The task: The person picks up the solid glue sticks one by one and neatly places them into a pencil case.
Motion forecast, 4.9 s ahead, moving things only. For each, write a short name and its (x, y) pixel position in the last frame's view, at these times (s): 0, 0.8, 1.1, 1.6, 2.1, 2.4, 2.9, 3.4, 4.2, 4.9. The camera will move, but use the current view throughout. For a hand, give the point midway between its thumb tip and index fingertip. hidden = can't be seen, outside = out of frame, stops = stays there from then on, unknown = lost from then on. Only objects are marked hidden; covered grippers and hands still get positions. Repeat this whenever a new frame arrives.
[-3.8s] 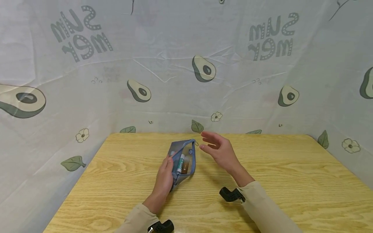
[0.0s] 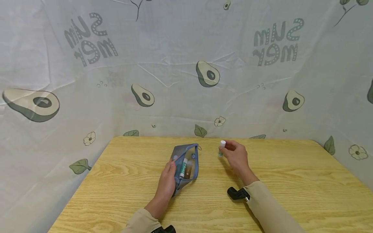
green and white glue stick: (222, 148) (221, 144) (219, 142) (216, 141) (210, 143) (205, 145) (199, 150) (195, 154) (188, 156) (185, 157)
right hand: (224, 144) (225, 139) (224, 137) (223, 136) (219, 139) (213, 142) (207, 147) (203, 152) (198, 156) (203, 153)

